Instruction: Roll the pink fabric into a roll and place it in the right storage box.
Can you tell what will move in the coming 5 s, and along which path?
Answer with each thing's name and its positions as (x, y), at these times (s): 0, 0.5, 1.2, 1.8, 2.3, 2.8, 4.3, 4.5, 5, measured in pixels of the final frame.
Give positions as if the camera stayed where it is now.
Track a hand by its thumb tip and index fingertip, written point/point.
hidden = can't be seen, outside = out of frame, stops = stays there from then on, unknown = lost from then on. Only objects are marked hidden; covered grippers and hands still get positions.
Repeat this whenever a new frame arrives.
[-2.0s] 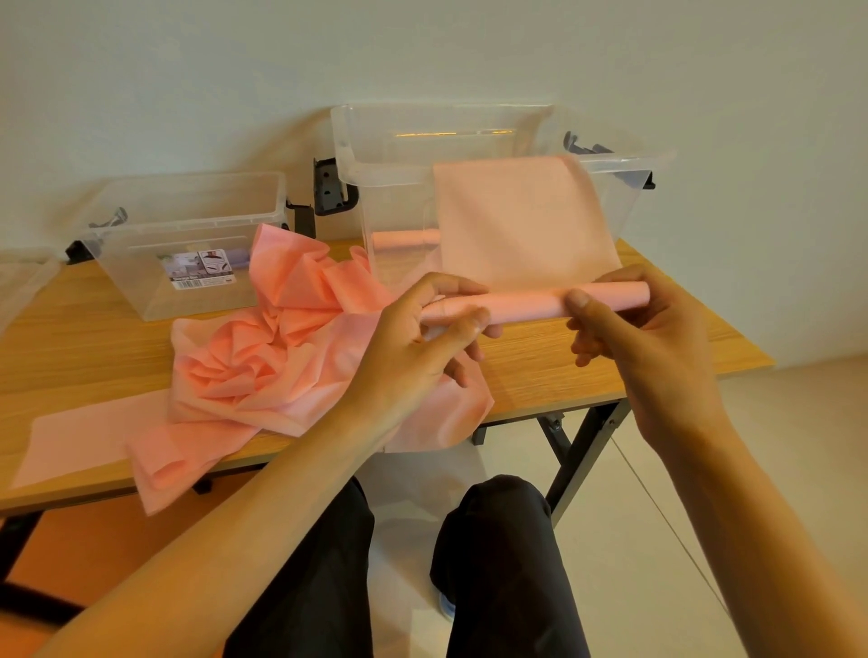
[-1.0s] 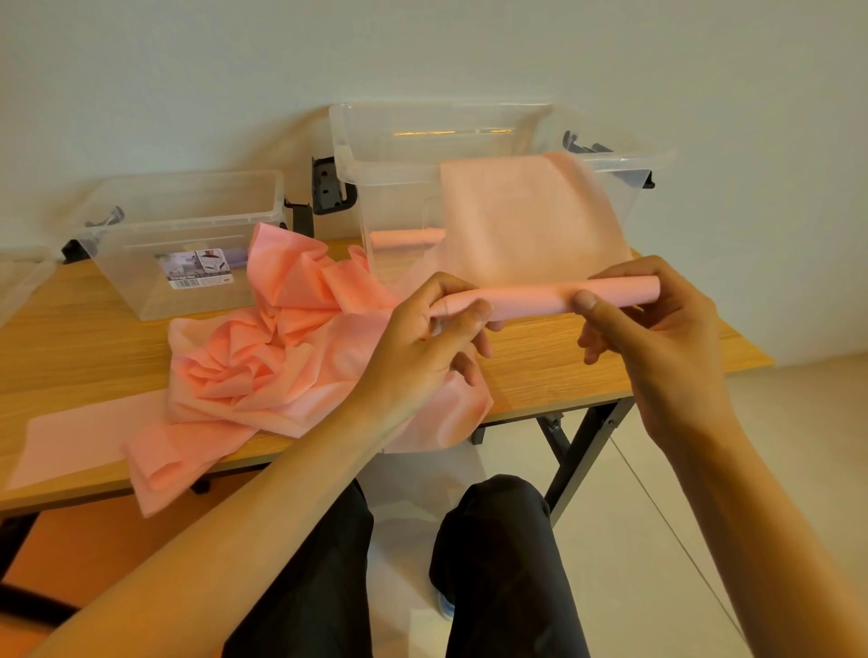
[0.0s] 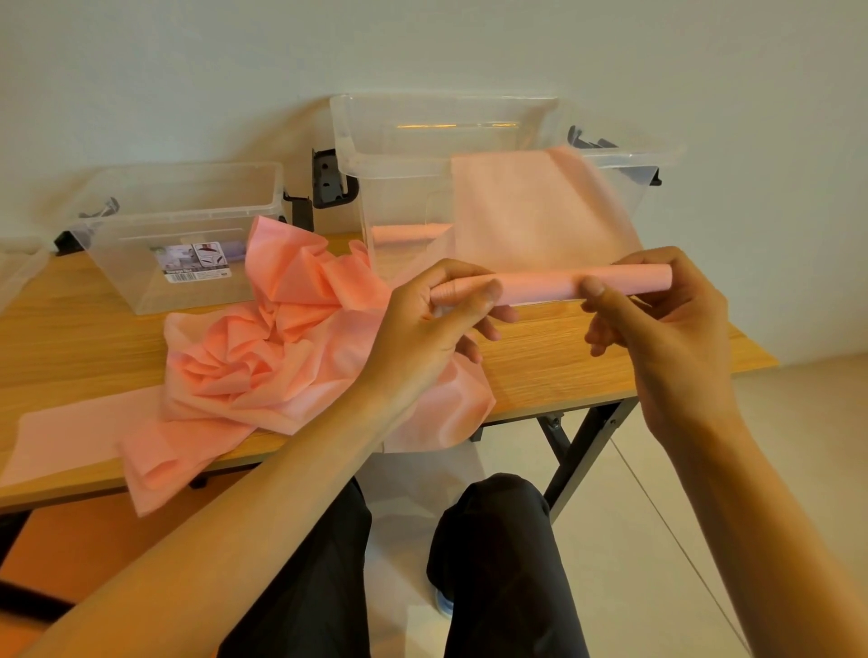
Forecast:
pink fabric strip roll: (551, 282) (559, 277) (535, 298) (519, 351) (551, 340) (559, 178) (470, 210) (473, 338) (477, 365)
left hand: (496, 290)/(496, 284) (503, 287)/(500, 273) (491, 297)/(485, 302) (478, 346)/(469, 350) (501, 364)/(503, 331) (503, 181)/(504, 182) (389, 212)/(400, 224) (403, 348)/(412, 342) (425, 363)/(426, 358)
right hand: (590, 282)/(603, 271) (598, 270)/(615, 269) (580, 297)/(585, 305) (559, 355)/(564, 343) (593, 354)/(601, 330) (619, 186)/(618, 180) (565, 209)/(544, 200) (548, 347)/(535, 326) (539, 373)/(528, 363)

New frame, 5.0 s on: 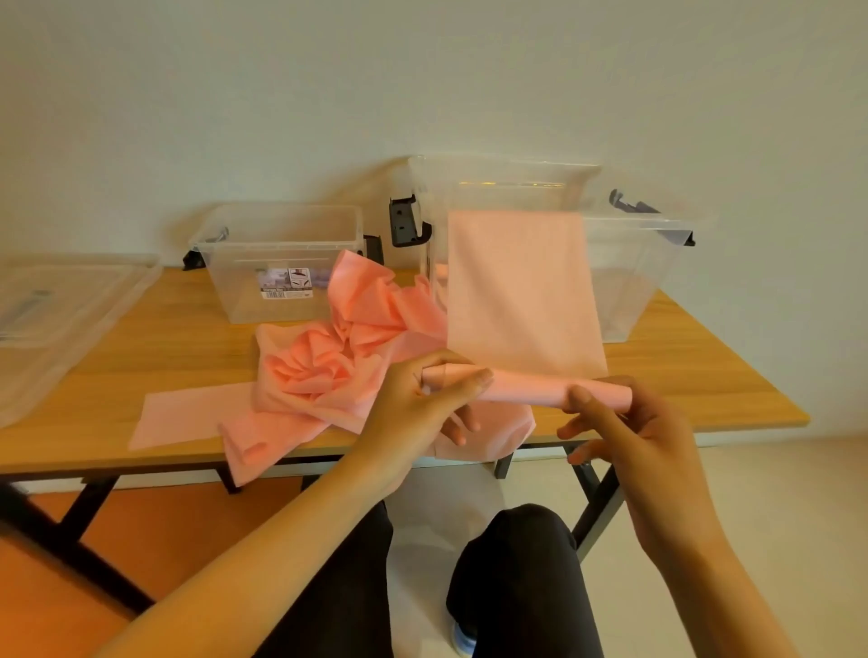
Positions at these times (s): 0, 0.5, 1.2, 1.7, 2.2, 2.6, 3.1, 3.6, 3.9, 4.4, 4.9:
pink fabric strip roll: (528, 384) (549, 377) (541, 379) (542, 367) (535, 375) (529, 366) (520, 370) (520, 365) (520, 363) (519, 358) (510, 350)
left hand: (484, 378)/(484, 375) (508, 384)/(509, 356) (501, 380)/(505, 375) (495, 367)/(495, 360) (499, 378)/(492, 368) (490, 374)/(493, 359) (483, 377)/(483, 358) (484, 377)/(484, 350) (486, 373)/(484, 353) (483, 368)/(481, 344) (473, 360)/(471, 335)
right hand: (582, 394)/(571, 386) (592, 392)/(593, 375) (585, 386)/(585, 368) (579, 384)/(585, 360) (574, 383)/(578, 360) (570, 382)/(570, 357) (563, 381)/(561, 369) (568, 373)/(561, 364) (570, 371)/(562, 364) (574, 358)/(562, 352) (558, 361)/(551, 347)

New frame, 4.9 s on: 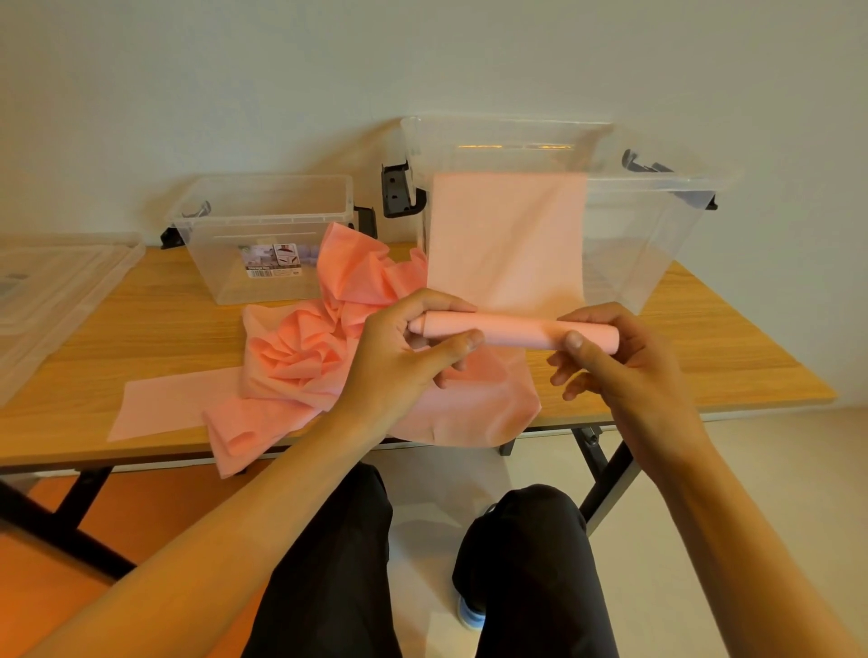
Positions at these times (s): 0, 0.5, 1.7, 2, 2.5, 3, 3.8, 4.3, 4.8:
left hand: (473, 340)/(470, 313) (463, 331)/(462, 313) (464, 336)/(468, 318) (467, 332)/(464, 311) (473, 329)/(468, 306) (467, 333)/(464, 299) (467, 317)/(462, 294) (472, 325)/(464, 320) (460, 317)/(460, 306)
right hand: (568, 340)/(559, 325) (557, 345)/(559, 319) (581, 329)/(567, 315) (573, 328)/(561, 327) (565, 333)/(559, 334) (573, 323)/(563, 320) (553, 328)/(555, 315) (561, 332)/(565, 305) (550, 342)/(556, 317)

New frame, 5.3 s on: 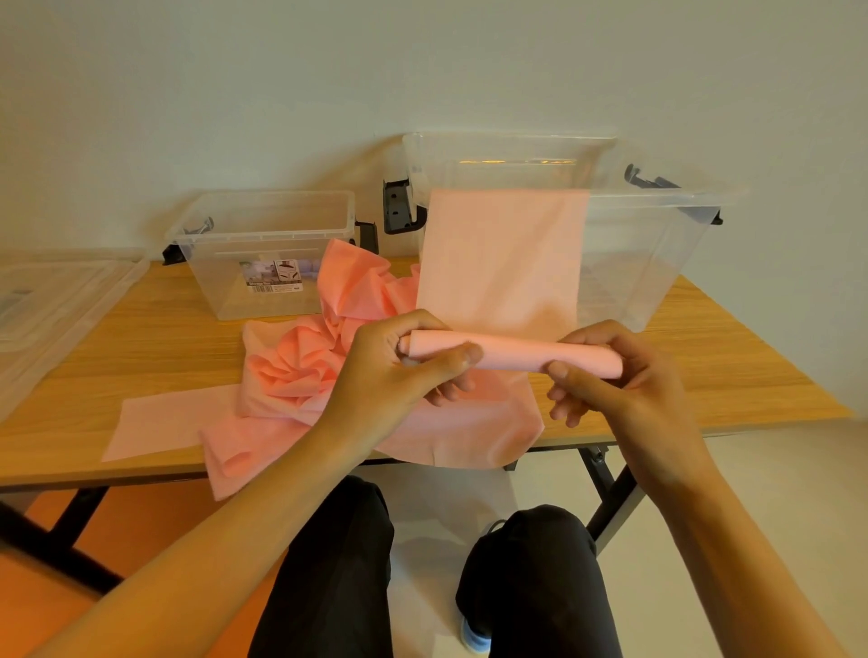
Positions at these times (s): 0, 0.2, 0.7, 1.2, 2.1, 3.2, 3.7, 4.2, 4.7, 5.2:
left hand: (471, 352)/(467, 344) (475, 361)/(466, 332) (470, 353)/(467, 335) (470, 349)/(464, 337) (466, 341)/(456, 331) (464, 349)/(466, 333) (479, 371)/(473, 325) (480, 368)/(468, 324) (476, 365)/(470, 339) (475, 364)/(474, 328)
right hand: (554, 370)/(557, 349) (564, 358)/(556, 353) (563, 363)/(559, 344) (558, 371)/(564, 339) (560, 361)/(566, 336) (562, 361)/(559, 343) (564, 367)/(562, 352) (567, 368)/(563, 355) (574, 361)/(563, 350) (566, 364)/(563, 336)

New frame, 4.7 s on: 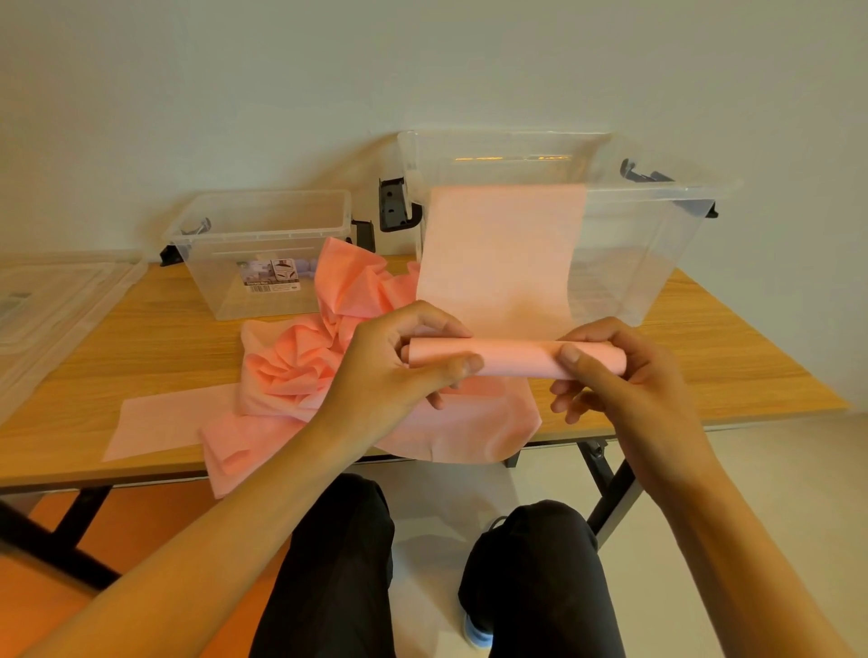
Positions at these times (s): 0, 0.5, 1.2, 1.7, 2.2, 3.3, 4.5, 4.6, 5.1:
pink fabric strip roll: (515, 354) (514, 345) (523, 117) (528, 29) (532, 7) (513, 13) (521, 48) (518, 48) (510, 74)
left hand: (472, 360)/(465, 335) (471, 359)/(469, 324) (461, 124)/(463, 110) (460, 12)/(455, 8) (463, 17)/outside (431, 33)/outside (451, 95)/(444, 38) (448, 81)/(441, 42) (448, 116)/(437, 68)
right hand: (569, 354)/(558, 344) (561, 358)/(558, 330) (605, 121)/(599, 118) (621, 29)/(617, 44) outside outside/(606, 3) outside/(596, 41) (599, 2)/(590, 39) (578, 46)/(574, 62)

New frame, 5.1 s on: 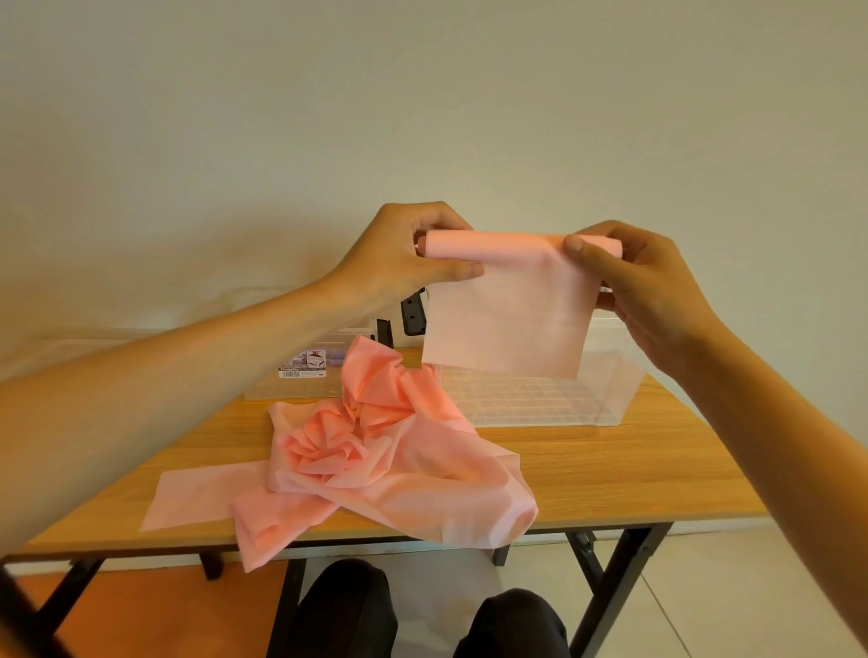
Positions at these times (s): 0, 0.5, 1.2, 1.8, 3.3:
pink fabric strip roll: (521, 254) (513, 261) (510, 259) (505, 260) (496, 275)
left hand: (477, 274)/(472, 245) (473, 270)/(466, 255) (470, 273)/(466, 254) (466, 271)/(461, 255) (472, 282)/(468, 269)
right hand: (565, 245)/(562, 247) (549, 266)/(552, 245) (555, 250)/(550, 255) (542, 270)/(545, 260) (515, 286)/(513, 277)

